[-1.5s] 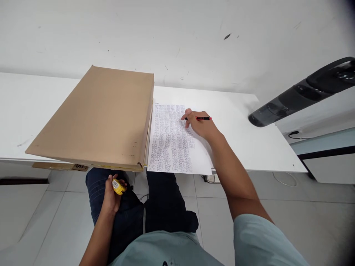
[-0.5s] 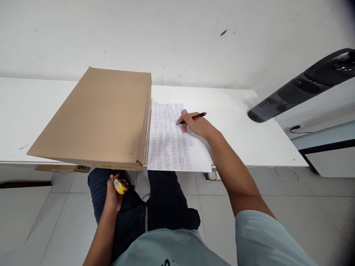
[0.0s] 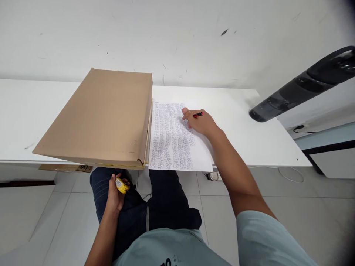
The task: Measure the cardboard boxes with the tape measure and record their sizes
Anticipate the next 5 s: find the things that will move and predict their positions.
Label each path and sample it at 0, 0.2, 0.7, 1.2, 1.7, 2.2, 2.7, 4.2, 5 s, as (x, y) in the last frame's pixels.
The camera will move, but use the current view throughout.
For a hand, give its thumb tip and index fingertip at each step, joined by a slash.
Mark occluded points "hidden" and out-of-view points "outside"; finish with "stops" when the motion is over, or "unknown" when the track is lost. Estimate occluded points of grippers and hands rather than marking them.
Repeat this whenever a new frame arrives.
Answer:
yellow tape measure: (122, 185) (122, 186) (121, 186) (121, 186) (121, 188) (120, 187) (122, 187) (180, 138) (194, 173)
red and black pen: (196, 115) (195, 115) (197, 115) (199, 115) (188, 121) (190, 137) (201, 100) (207, 107) (181, 127)
left hand: (114, 173)/(121, 174) (114, 174)/(121, 174) (113, 175)/(121, 175) (113, 174)/(121, 175) (112, 176)/(120, 177) (112, 177)/(120, 176) (113, 174)/(121, 175) (183, 135)/(176, 129) (197, 173)/(193, 150)
right hand: (182, 108)/(183, 123) (182, 108)/(182, 123) (181, 108)/(178, 123) (184, 106)/(184, 120) (185, 113)/(182, 108) (187, 123)/(177, 127) (209, 98)/(204, 100) (192, 107)/(195, 109) (184, 117)/(178, 111)

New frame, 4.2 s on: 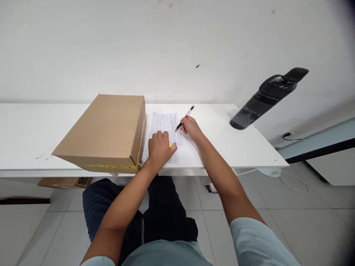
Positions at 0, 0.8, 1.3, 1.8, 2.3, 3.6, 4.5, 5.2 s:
cardboard box with yellow tape: (108, 132) (108, 132) (108, 132) (108, 132) (108, 132) (108, 132) (108, 132) (75, 113)
yellow tape measure: (171, 146) (178, 171) (161, 206) (155, 148) (161, 148) (136, 91) (145, 201) (135, 194)
red and black pen: (185, 118) (173, 134) stops
left hand: (173, 143)/(167, 138) (181, 170)/(178, 152) (151, 236)/(159, 226) (32, 156)/(41, 149) (41, 183)/(29, 179) (123, 165)/(124, 163) (124, 219)/(112, 222) unknown
right hand: (180, 120)/(182, 121) (174, 128)/(169, 123) unknown

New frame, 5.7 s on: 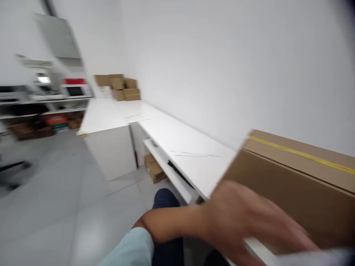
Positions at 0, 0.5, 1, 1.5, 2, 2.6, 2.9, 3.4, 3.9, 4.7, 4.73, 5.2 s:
cardboard box with yellow tape: (294, 192) (266, 153) stops
red and black pen: (327, 233) (327, 233) (327, 233) (327, 233) (327, 233) (339, 234) outside outside outside outside outside outside
left hand: outside/(276, 233) (207, 151)/(205, 149) (219, 138)/(226, 132) (208, 176)/(213, 170) unknown

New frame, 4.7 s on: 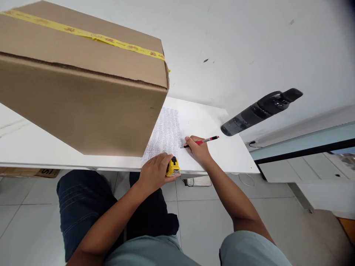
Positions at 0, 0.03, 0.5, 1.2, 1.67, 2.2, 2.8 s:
yellow tape measure: (173, 167) (173, 167) (173, 167) (173, 167) (172, 169) (147, 234) (154, 216)
red and black pen: (201, 142) (201, 142) (202, 143) (203, 142) (200, 145) (177, 144) (177, 144)
left hand: (179, 173)/(172, 156) (179, 173)/(172, 156) (179, 174)/(172, 155) (179, 173)/(172, 155) (177, 176)/(174, 159) (172, 265)/(141, 229) (142, 233)/(141, 210)
right hand: (185, 137)/(187, 147) (185, 137)/(187, 147) (186, 137)/(187, 147) (187, 138)/(188, 147) (188, 134)/(186, 137) (170, 224)/(148, 194) (159, 228)/(148, 199)

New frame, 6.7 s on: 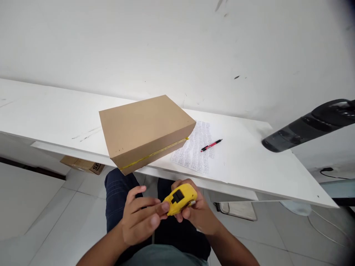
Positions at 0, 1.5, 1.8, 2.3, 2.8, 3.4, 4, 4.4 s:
cardboard box with yellow tape: (145, 133) (145, 133) (145, 133) (145, 133) (144, 134) (153, 133) (148, 124) (148, 124)
yellow tape measure: (181, 199) (152, 159) (154, 157) (176, 208) (200, 141) (221, 169) (195, 188) (243, 125)
right hand: (184, 217)/(179, 192) (144, 164)/(157, 144) (145, 163)/(159, 142) (168, 211)/(178, 194) (194, 145)/(193, 137) (205, 181)/(211, 160) (193, 207)/(194, 165) (243, 135)/(260, 112)

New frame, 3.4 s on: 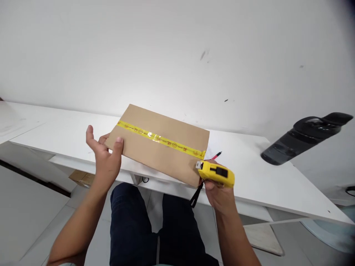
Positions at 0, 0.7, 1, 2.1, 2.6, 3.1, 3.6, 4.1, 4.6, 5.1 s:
cardboard box with yellow tape: (160, 144) (156, 138) stops
yellow tape measure: (215, 174) (190, 182) (230, 138) (192, 203) (179, 225) (216, 203) (220, 198) stops
red and black pen: (215, 157) (215, 157) (215, 157) (215, 157) (215, 157) (211, 157) (244, 168) stops
left hand: (119, 137)/(89, 125) (161, 188)/(172, 185) (98, 128)/(89, 115) unknown
right hand: (203, 184)/(207, 167) (189, 195)/(190, 165) (229, 145)/(242, 128) (200, 210)/(190, 189) (194, 219)/(186, 207) (225, 153)/(219, 150) (221, 158)/(223, 167) (220, 161)/(228, 172) (222, 161)/(232, 171) (223, 160)/(231, 171)

